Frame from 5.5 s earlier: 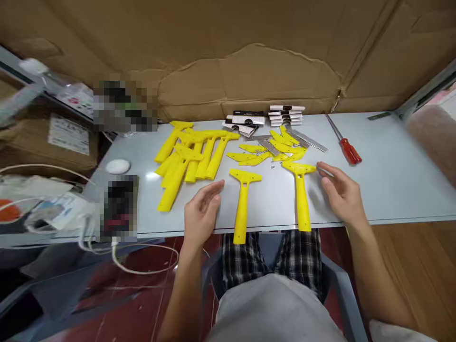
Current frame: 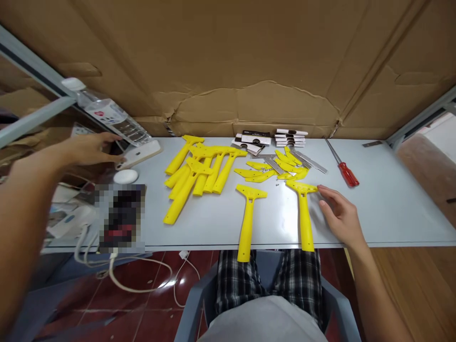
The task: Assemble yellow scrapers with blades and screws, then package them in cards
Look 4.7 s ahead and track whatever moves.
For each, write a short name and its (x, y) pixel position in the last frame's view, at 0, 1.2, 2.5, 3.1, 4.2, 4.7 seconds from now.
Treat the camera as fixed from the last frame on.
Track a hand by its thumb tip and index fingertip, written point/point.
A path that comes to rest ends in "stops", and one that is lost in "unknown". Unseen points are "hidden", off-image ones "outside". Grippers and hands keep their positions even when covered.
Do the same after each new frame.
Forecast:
yellow scraper handle: (247, 220) (256, 212) (242, 199) (253, 191) (256, 199) (256, 199)
yellow scraper handle: (304, 215) (299, 208) (295, 207) stops
left hand: (138, 131)/(115, 129) (260, 216)/(266, 205) (250, 191)/(250, 165) (273, 182)/(266, 174) (269, 176)/(267, 171) (270, 177)/(266, 172)
right hand: (320, 203)/(318, 191) (296, 221)/(287, 203) (296, 157)/(294, 155) (281, 173)/(281, 170) (278, 170)/(278, 174) (277, 171)/(277, 175)

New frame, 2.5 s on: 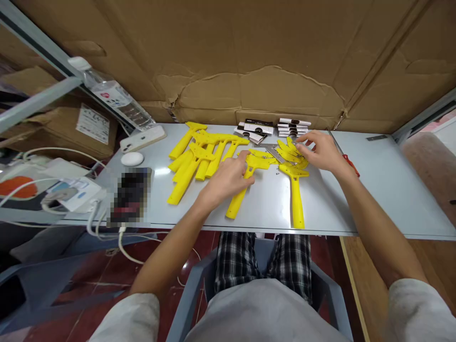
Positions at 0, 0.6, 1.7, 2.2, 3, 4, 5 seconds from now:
yellow scraper handle: (242, 185) (252, 179) (256, 187) (256, 186) (257, 187) (253, 192) (252, 189)
steel scraper blade: hidden hidden (267, 154) (267, 156) (269, 151) (275, 161) (266, 156)
left hand: (250, 177)/(251, 152) (273, 169)/(266, 162) (269, 163)/(267, 159) (270, 163)/(267, 159) (271, 164)/(267, 160) (276, 164)/(269, 167) (271, 158)/(264, 161)
right hand: (298, 146)/(295, 144) (281, 162)/(282, 160) (278, 157)/(278, 162) (277, 158)/(277, 163) (280, 153)/(283, 158) (270, 169)/(273, 168) (275, 161)/(283, 163)

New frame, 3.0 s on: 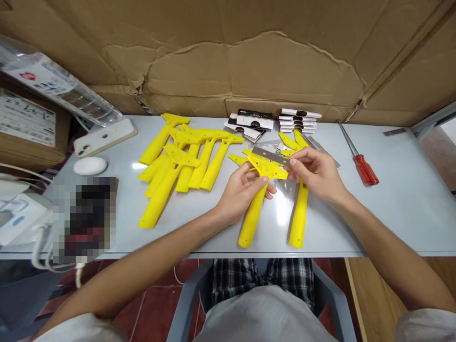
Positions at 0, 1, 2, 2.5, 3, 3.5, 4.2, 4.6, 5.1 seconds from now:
yellow scraper handle: (256, 199) (251, 209) (249, 204) (249, 209) (246, 208) (247, 210) (256, 208) (270, 205) (267, 199)
yellow scraper handle: (300, 207) (300, 207) (300, 207) (300, 207) (299, 209) (335, 191) (343, 186) stops
steel scraper blade: (271, 157) (280, 172) (268, 164) (262, 166) (260, 167) (259, 167) (260, 166) (269, 165) (265, 159)
left hand: (274, 177)/(269, 167) (282, 178)/(271, 177) (276, 169)/(264, 169) (272, 168)/(266, 173) (266, 164)/(261, 173) (268, 168)/(262, 175) (264, 167)/(259, 169) (259, 164)/(252, 169) (252, 161)/(249, 165)
right hand: (287, 161)/(289, 164) (275, 185)/(277, 179) (280, 173)/(290, 172) (271, 180)/(282, 176) (283, 186)/(288, 183) (327, 187)/(328, 188) (270, 176)/(279, 181) (286, 159)/(292, 156) (282, 164)/(286, 164)

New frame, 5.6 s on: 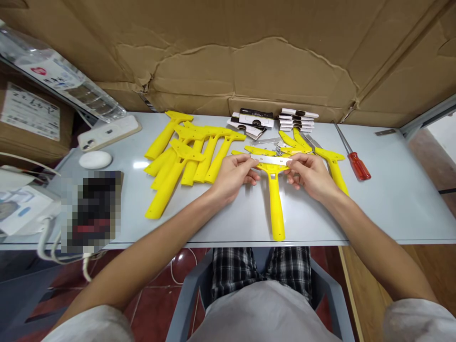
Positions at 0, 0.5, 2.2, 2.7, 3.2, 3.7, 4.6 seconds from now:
yellow scraper handle: (275, 198) (276, 202) (280, 205) (279, 205) (279, 197) (279, 202) (286, 199)
steel scraper blade: (271, 160) (271, 164) (270, 169) (269, 170) (273, 162) stops
yellow blade clamp plate: hidden hidden hidden (257, 135) (257, 146) (253, 141) (262, 155)
left hand: (262, 161)/(259, 162) (261, 166)/(258, 159) (284, 150)/(289, 147) (265, 139)/(272, 137) (253, 136)/(247, 134) (259, 151)/(247, 132) (267, 166)/(257, 173)
right hand: (283, 164)/(287, 165) (280, 167)/(284, 169) (280, 172)/(285, 173) (278, 172)/(284, 174) (280, 163)/(285, 167) (280, 166)/(287, 169) (281, 162)/(285, 167)

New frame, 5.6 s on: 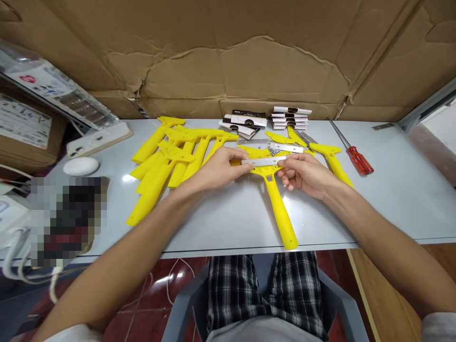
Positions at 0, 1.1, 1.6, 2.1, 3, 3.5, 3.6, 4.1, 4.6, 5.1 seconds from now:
yellow scraper handle: (277, 201) (262, 203) (261, 204) (264, 204) (269, 204) stops
yellow blade clamp plate: (252, 152) (244, 134) (265, 160) (265, 165) stops
left hand: (255, 166)/(247, 175) (242, 141)/(244, 136) (261, 159)/(262, 157) (264, 164)/(266, 162) (262, 162)/(261, 162) stops
right hand: (275, 165)/(278, 168) (274, 171)/(282, 170) (273, 171)/(281, 171) (274, 171)/(277, 170) (277, 167)/(281, 168) (276, 165)/(280, 166) (275, 164)/(279, 165) (277, 156)/(281, 162) (276, 161)/(277, 164) (274, 161)/(278, 166)

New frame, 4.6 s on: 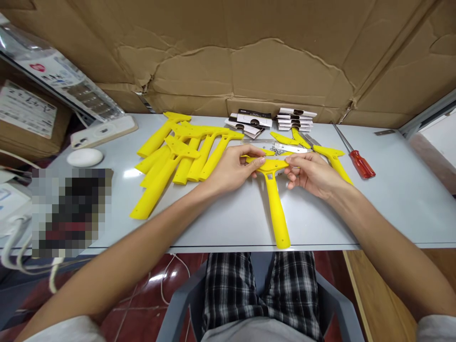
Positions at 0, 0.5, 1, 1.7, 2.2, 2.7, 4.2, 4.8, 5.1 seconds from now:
yellow scraper handle: (275, 200) (275, 200) (278, 198) (276, 199) (278, 195) (274, 198) (280, 191) (278, 191) (282, 186)
steel scraper blade: hidden hidden (270, 155) (271, 157) (271, 152) (270, 157) (273, 150) (273, 150) (277, 146)
yellow blade clamp plate: (268, 164) (268, 164) (270, 162) (271, 163) (271, 158) (270, 163) (273, 157) (272, 157) (277, 153)
left hand: (267, 159)/(266, 158) (269, 161)/(266, 159) (272, 158)/(267, 160) (272, 163)/(264, 152) (275, 167)/(268, 164) (270, 166)/(264, 167) (262, 155)/(260, 160) stops
right hand: (282, 161)/(282, 164) (280, 160)/(283, 165) (282, 160)/(290, 165) (279, 164)/(281, 166) (282, 159)/(284, 163) (281, 164)/(282, 169) (286, 159)/(288, 158) (285, 158)/(286, 159) (289, 155)/(291, 156)

